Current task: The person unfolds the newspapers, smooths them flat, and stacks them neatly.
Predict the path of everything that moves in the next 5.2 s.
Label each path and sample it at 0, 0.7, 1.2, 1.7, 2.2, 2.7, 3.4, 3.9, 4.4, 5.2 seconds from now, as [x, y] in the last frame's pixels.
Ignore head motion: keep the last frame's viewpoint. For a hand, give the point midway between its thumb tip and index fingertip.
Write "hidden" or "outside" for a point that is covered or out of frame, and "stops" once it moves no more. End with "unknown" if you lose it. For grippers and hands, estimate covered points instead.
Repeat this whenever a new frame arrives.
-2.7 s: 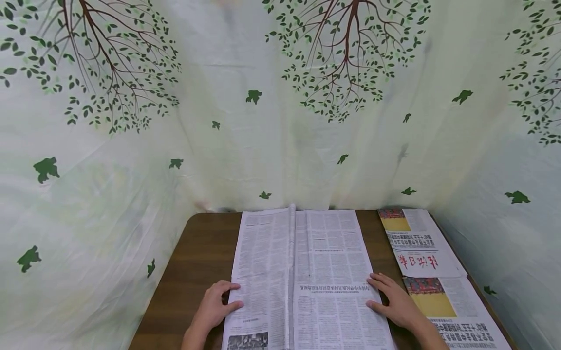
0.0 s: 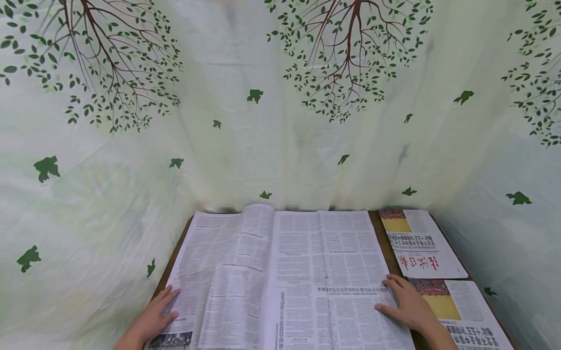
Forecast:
newspaper with red masthead and colour pictures: [420, 244] [420, 244] [420, 244] [420, 244] [420, 244] [420, 244] [420, 242] [417, 242] [396, 242] [370, 244]
left hand: [172, 302] [156, 302] [158, 301] [158, 301] [172, 294] [216, 286] [231, 288] [232, 288] unknown
right hand: [370, 294] [370, 290] [377, 289] [378, 289] [391, 276] [398, 270] [403, 268] [400, 265] [384, 265] [354, 267]

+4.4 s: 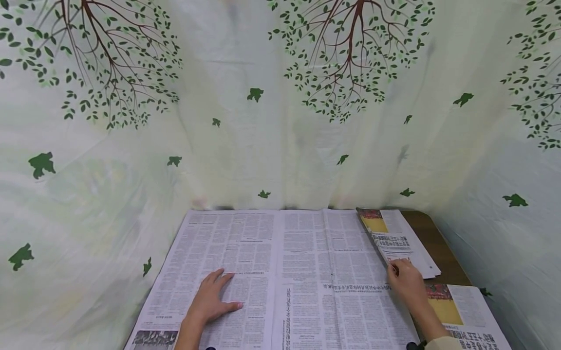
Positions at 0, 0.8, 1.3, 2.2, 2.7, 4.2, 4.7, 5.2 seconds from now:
newspaper with red masthead and colour pictures: [395, 243] [369, 245] [358, 250] [338, 262] [338, 262] [338, 262] [338, 262] [332, 261]
right hand: [382, 266] [353, 268] [337, 274] [307, 290] [340, 281] [351, 284] [359, 278] [349, 281]

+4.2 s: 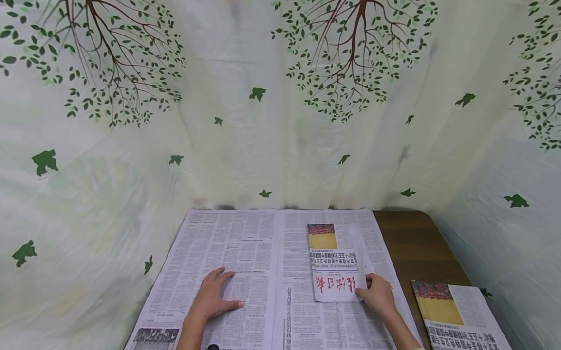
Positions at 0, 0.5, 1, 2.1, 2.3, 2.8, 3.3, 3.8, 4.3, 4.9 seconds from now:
newspaper with red masthead and colour pictures: [339, 262] [339, 262] [333, 261] [330, 262] [329, 261] [325, 262] stops
right hand: [352, 284] [360, 278] [350, 281] [350, 283] [348, 283] [343, 283] [340, 282] [341, 284] [342, 290] [339, 288]

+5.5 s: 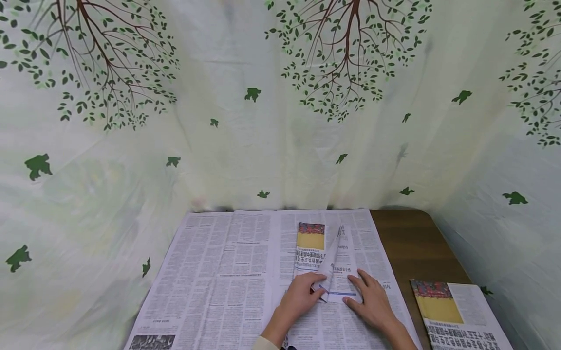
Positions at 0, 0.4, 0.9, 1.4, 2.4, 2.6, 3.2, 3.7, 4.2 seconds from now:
newspaper with red masthead and colour pictures: [325, 262] [326, 261] [325, 260] [321, 260] [311, 261] [309, 262] [305, 262] stops
left hand: [318, 283] [303, 282] [295, 280] [287, 282] [265, 284] [261, 284] [251, 286] [241, 285] [238, 279]

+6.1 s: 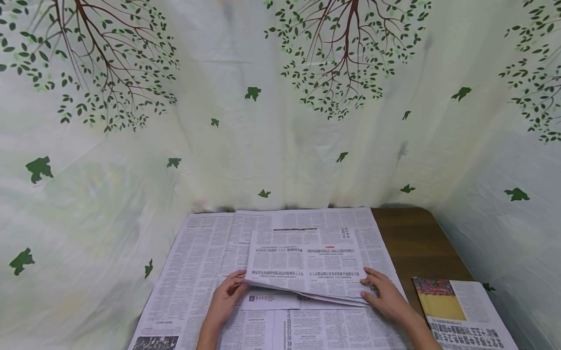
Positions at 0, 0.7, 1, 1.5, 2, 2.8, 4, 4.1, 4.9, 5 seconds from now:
newspaper with red masthead and colour pictures: [305, 265] [305, 266] [304, 267] [303, 270] [305, 275] [308, 288] [307, 284] [307, 283] [305, 278] [305, 278]
left hand: [240, 283] [240, 281] [238, 285] [239, 282] [239, 278] [241, 279] [239, 255] [239, 254] stops
right hand: [351, 288] [358, 283] [352, 280] [352, 284] [359, 285] [358, 279] [354, 270] stops

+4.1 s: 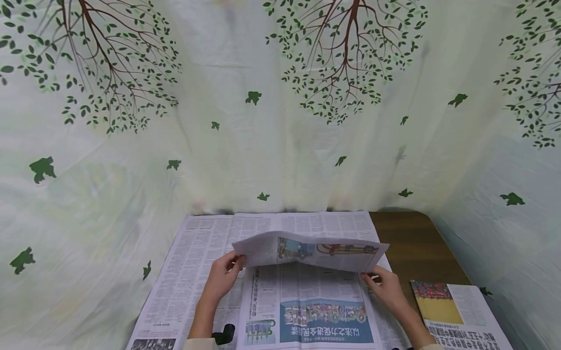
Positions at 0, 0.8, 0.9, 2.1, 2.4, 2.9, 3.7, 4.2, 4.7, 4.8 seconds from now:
newspaper with red masthead and colour pictures: [306, 286] [304, 281] [304, 281] [303, 276] [303, 275] [303, 275] stops
left hand: [238, 256] [237, 252] [238, 253] [241, 262] [242, 264] [240, 265] [239, 264] [242, 265] [245, 268] [246, 268]

